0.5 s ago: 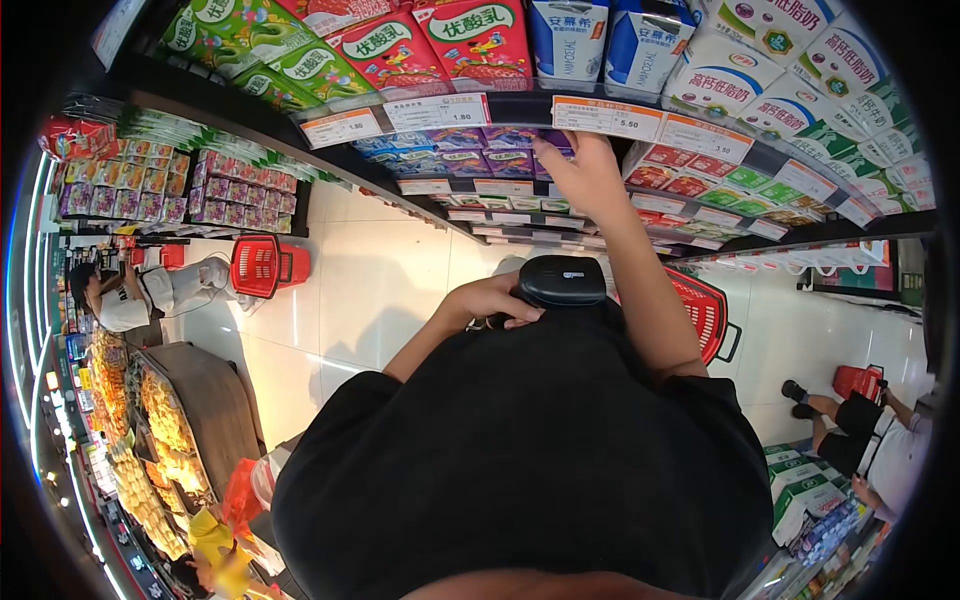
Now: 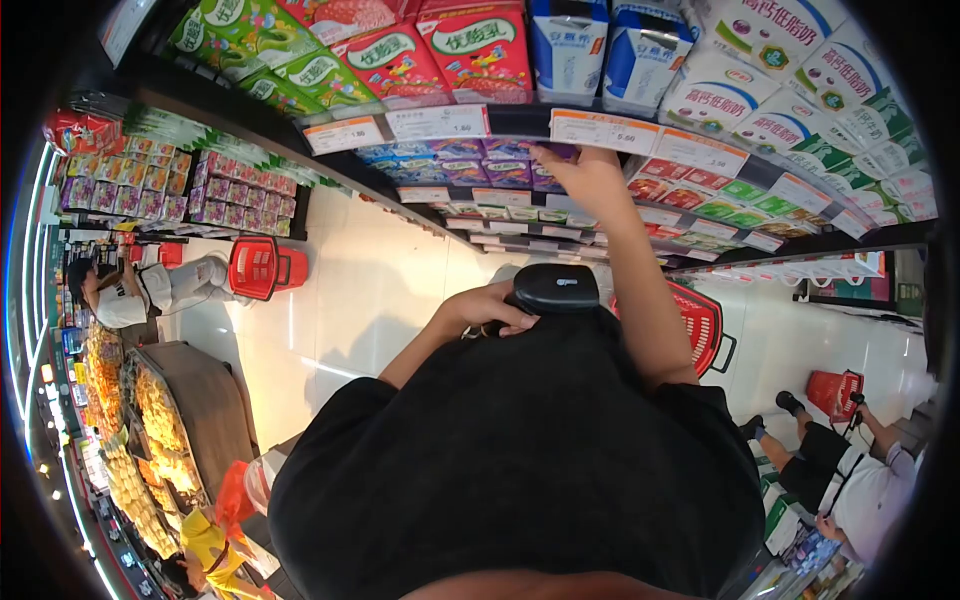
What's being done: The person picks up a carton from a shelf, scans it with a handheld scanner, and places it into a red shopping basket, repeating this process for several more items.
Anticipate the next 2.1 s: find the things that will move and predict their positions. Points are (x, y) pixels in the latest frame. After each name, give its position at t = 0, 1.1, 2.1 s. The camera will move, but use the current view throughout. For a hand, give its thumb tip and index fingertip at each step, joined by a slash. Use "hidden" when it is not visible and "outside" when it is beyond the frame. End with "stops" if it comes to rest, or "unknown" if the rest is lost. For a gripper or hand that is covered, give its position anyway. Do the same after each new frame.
black handheld scanner: (555, 288) (554, 216) (498, 202)
left hand: (532, 325)/(544, 316) (510, 254)/(563, 241) (452, 231)/(504, 223)
right hand: (535, 153)/(550, 126) (619, 60)/(600, 5) (576, 57)/outside

